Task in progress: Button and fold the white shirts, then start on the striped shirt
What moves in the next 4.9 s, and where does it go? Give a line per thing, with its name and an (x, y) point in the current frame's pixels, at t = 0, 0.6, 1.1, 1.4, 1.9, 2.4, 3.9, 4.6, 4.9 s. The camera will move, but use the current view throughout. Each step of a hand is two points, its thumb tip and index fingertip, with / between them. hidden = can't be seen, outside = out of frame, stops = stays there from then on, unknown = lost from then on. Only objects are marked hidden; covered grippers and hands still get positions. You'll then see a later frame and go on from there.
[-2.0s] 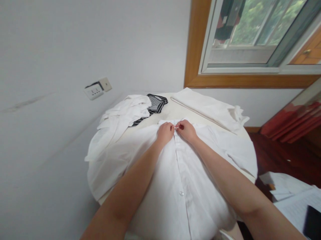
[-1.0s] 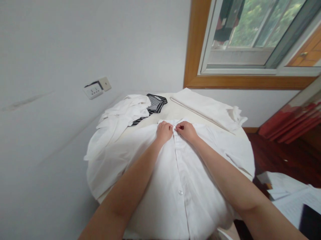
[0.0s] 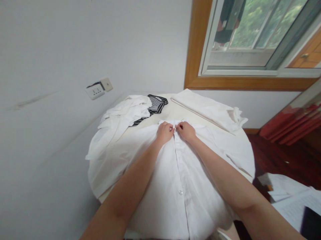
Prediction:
white button-up shirt: (178, 169) (178, 169) (177, 169) (177, 167) (176, 162) (176, 165) (177, 168) stops
left hand: (173, 129)/(173, 129) (173, 129)/(173, 128) (171, 128)/(173, 126) (171, 127)/(172, 126) (168, 123)/(172, 121) (167, 133)/(171, 129) (174, 134)/(173, 133) stops
right hand: (177, 126)/(177, 129) (176, 125)/(176, 128) (184, 125)/(184, 125) (181, 127)/(182, 123) (181, 122)/(181, 118) (176, 128)/(177, 124) (180, 133)/(178, 134) stops

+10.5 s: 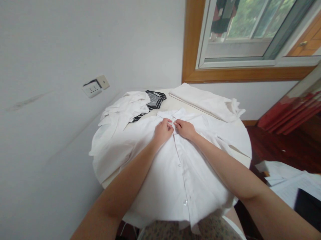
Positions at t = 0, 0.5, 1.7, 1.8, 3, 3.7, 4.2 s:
white button-up shirt: (177, 159) (177, 159) (176, 154) (177, 153) stops
left hand: (171, 127)/(171, 122) (170, 127)/(171, 122) (170, 126)/(170, 119) (170, 124)/(170, 118) (167, 121)/(169, 117) (167, 120)/(167, 112) (167, 119)/(169, 115)

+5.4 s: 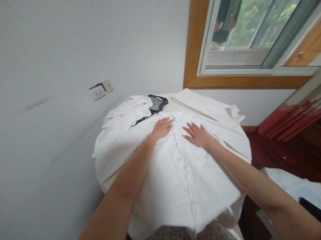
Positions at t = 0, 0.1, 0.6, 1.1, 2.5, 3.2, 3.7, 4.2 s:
left hand: (171, 125)/(173, 120) (170, 125)/(172, 119) (172, 125)/(173, 121) (172, 124)/(175, 119) (170, 130)/(172, 126) stops
right hand: (184, 136)/(183, 128) (185, 137)/(183, 129) (185, 139)/(184, 130) (183, 138)/(181, 130) (179, 129)/(181, 128) (176, 127)/(176, 128) (179, 125)/(177, 126) (179, 123)/(177, 123)

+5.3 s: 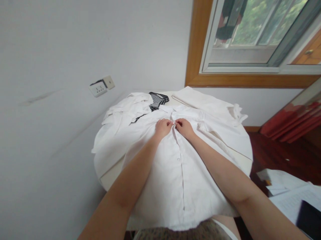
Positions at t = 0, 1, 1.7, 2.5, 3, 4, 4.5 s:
right hand: (176, 123)/(174, 124) (178, 125)/(172, 124) (175, 124)/(174, 125) (175, 123)/(174, 127) (176, 122)/(175, 127) (175, 121)/(175, 127) (183, 121)/(181, 121)

